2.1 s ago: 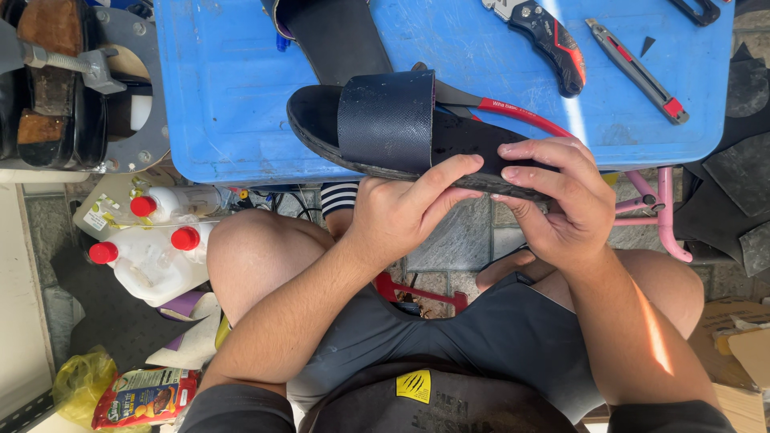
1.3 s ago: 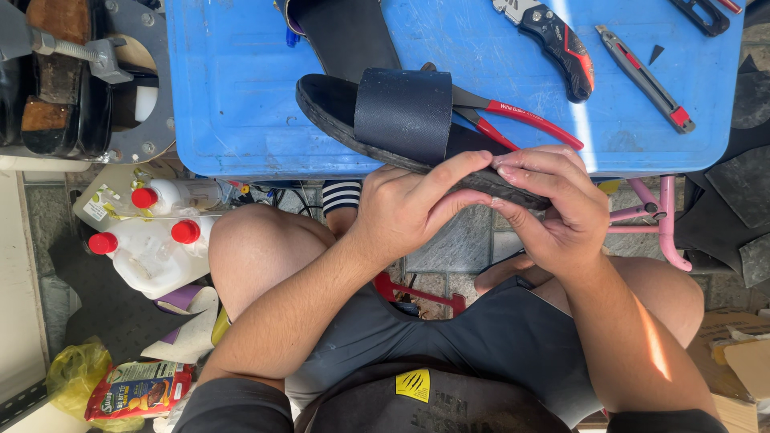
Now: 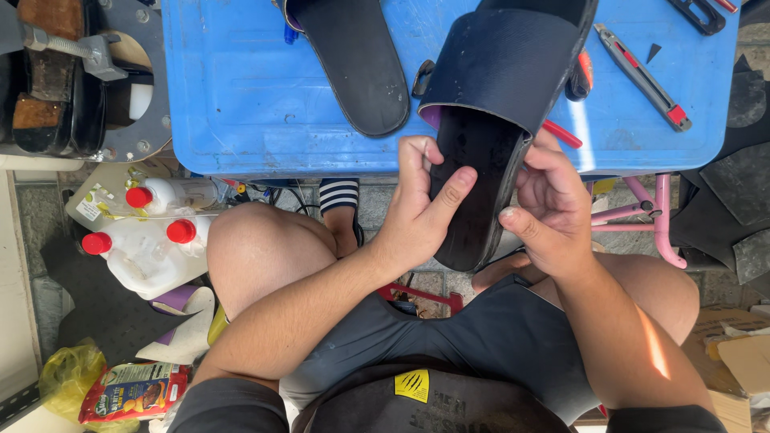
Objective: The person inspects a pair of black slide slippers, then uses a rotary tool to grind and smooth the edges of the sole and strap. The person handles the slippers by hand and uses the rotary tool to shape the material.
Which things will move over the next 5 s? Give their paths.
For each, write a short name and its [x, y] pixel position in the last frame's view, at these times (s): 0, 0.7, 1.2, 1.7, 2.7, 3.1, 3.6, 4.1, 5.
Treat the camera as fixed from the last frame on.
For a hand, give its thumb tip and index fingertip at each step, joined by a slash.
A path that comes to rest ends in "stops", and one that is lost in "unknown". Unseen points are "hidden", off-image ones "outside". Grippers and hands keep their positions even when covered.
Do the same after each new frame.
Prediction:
black slide slipper: [499, 111] [494, 102] [580, 100] [319, 36] [173, 207] stops
blue plastic table: [427, 54] [427, 54] [427, 54] [427, 54] [434, 2] [442, 1] [432, 30] [438, 57] [403, 119]
left hand: [471, 174]/[441, 160] [477, 177]/[442, 148] [482, 186]/[484, 136] [242, 109]/[245, 81] [207, 152]/[149, 118] [161, 153]/[156, 118] [137, 166]/[167, 143] [161, 210]/[183, 186] [136, 278]/[111, 268]
right hand: [500, 218]/[518, 154] [496, 210]/[520, 139] [521, 168]/[537, 137] [627, 144]/[639, 131] [651, 108]/[706, 73] [655, 130]/[701, 101] [645, 142]/[698, 100] [716, 190]/[724, 147] [511, 276]/[528, 274]

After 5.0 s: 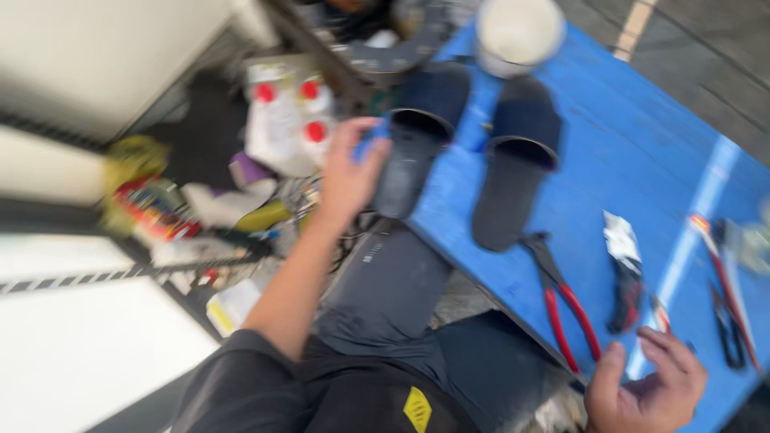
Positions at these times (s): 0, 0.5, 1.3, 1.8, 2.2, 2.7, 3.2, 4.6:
black slide slipper: [517, 159] [517, 159] [517, 159] [517, 159] [537, 154] [549, 161] [576, 209] [579, 214]
red-handled end nippers: [559, 298] [577, 282] [608, 277] [595, 274] [595, 274] [636, 248] [667, 247] [667, 247]
left hand: [385, 146]/[375, 128] [425, 206]/[413, 151] [446, 220]/[447, 189] [499, 284]/[498, 286] [527, 236]/[512, 196] [536, 220]/[529, 165] [514, 227]/[545, 203] [512, 227]/[546, 202]
right hand: [624, 348]/[651, 352] [567, 295]/[577, 291] [587, 302]/[595, 298] [515, 320]/[500, 312] [547, 292]/[558, 281] [603, 270]/[615, 257] [615, 214]/[661, 194] [623, 240]/[680, 226]

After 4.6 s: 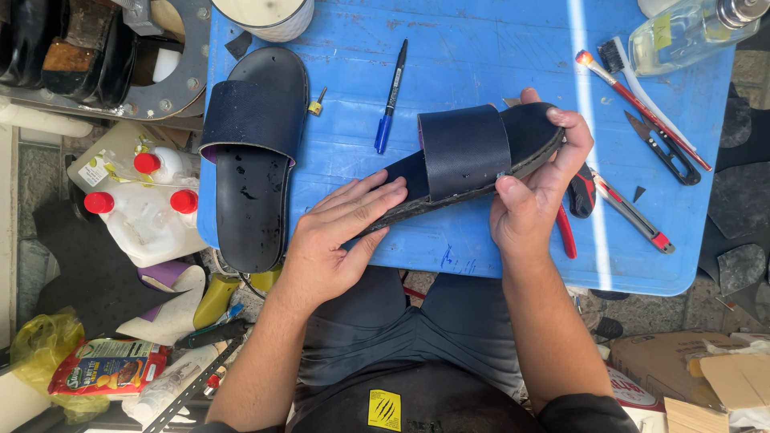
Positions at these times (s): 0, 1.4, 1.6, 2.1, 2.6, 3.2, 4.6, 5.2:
black slide slipper: [451, 166] [426, 167] [425, 165] [434, 166] [439, 130] [431, 106] [456, 76] [476, 63]
left hand: [387, 231]/[400, 189] [383, 232]/[386, 192] [385, 231]/[386, 191] [392, 235]/[375, 196] [387, 216]/[361, 180] [413, 207]/[391, 159] [412, 199]/[400, 152] [155, 297]/[162, 283]
right hand: [503, 182]/[557, 118] [481, 163]/[468, 157] [483, 163]/[468, 159] [473, 162]/[474, 162] [436, 193]/[479, 142] [442, 199]/[453, 173] [536, 239]/[528, 227] [567, 205]/[563, 203]

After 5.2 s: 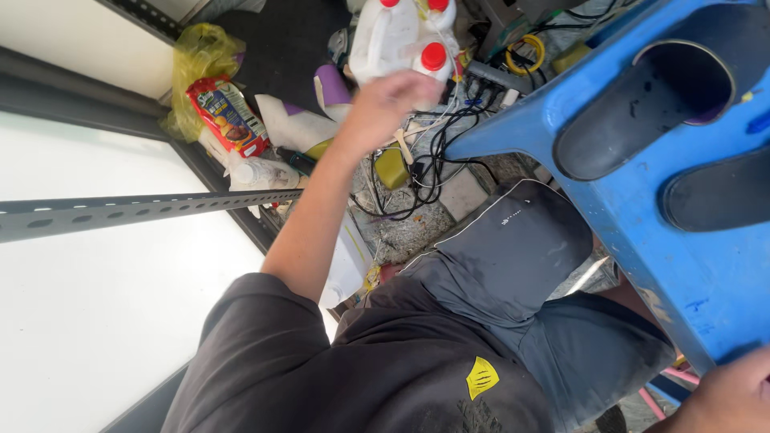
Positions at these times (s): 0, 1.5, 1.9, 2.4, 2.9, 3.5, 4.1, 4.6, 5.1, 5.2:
black slide slipper: [728, 190] [728, 190] [728, 190] [728, 190] [728, 190] [728, 190] [728, 190] [726, 184] [693, 228] [695, 233]
teal and black rotary tool: [298, 161] [439, 122] [732, 352] outside outside outside outside outside [724, 380] [725, 383]
left hand: [422, 102]/[431, 97] [457, 189]/[457, 173] [674, 385]/[707, 354] outside outside outside outside outside outside outside
right hand: [766, 354]/[747, 348] [614, 291]/[671, 255] outside outside outside outside outside outside outside outside

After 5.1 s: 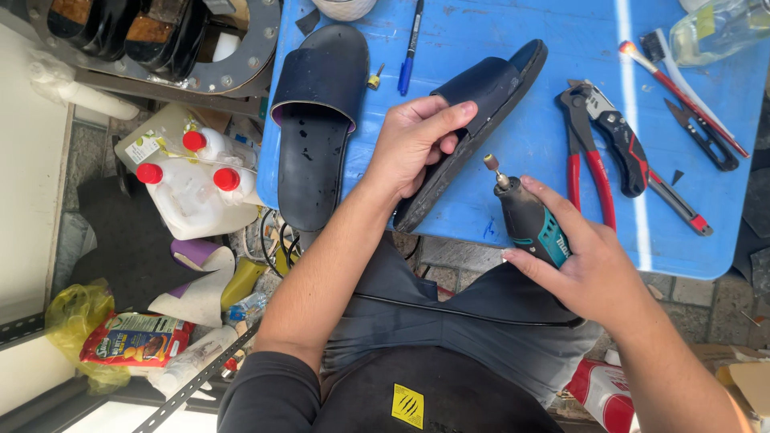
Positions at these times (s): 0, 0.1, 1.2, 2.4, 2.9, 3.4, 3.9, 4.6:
black slide slipper: [472, 130] [469, 130] [460, 131] [458, 132] [460, 134] [462, 134] [462, 133] [454, 133]
teal and black rotary tool: [537, 231] [530, 235] [502, 246] [508, 241] [503, 249] [496, 251] [500, 247] [503, 239]
left hand: [468, 108]/[456, 128] [464, 109]/[453, 128] [467, 116]/[458, 139] [467, 123]/[461, 143] [470, 124]/[463, 143] [472, 124]/[464, 143] [468, 124]/[462, 142] [463, 122]/[457, 142]
right hand: [512, 264]/[530, 185] [504, 268]/[522, 186] [484, 270]/[484, 196] [488, 267]/[490, 197] [487, 272]/[487, 201] [484, 270]/[482, 202] [487, 268]/[487, 201] [482, 268]/[487, 199]

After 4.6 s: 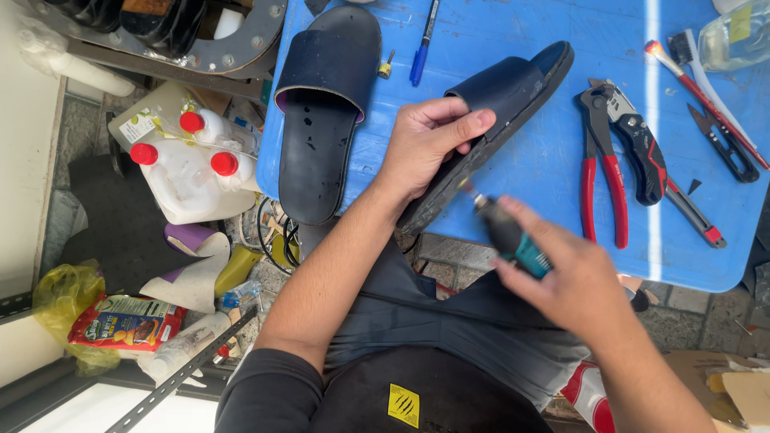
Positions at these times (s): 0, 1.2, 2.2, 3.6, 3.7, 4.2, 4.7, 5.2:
black slide slipper: [487, 127] [490, 129] [490, 129] [486, 132] [485, 131] [481, 135] [469, 146] [475, 155]
teal and black rotary tool: [517, 241] [507, 251] [489, 267] [480, 275] [495, 261] [550, 255] [528, 248] [518, 248]
left hand: [486, 116]/[476, 137] [494, 118]/[483, 137] [494, 117]/[487, 133] [494, 120]/[487, 135] [495, 120]/[486, 135] [483, 117]/[473, 136] [462, 128]/[453, 152] [472, 145]/[464, 162]
right hand: [492, 269]/[504, 198] [484, 279]/[489, 209] [476, 286]/[477, 220] [470, 296]/[469, 227] [474, 287]/[478, 217] [518, 269]/[551, 199] [505, 271]/[521, 196] [498, 276]/[502, 199]

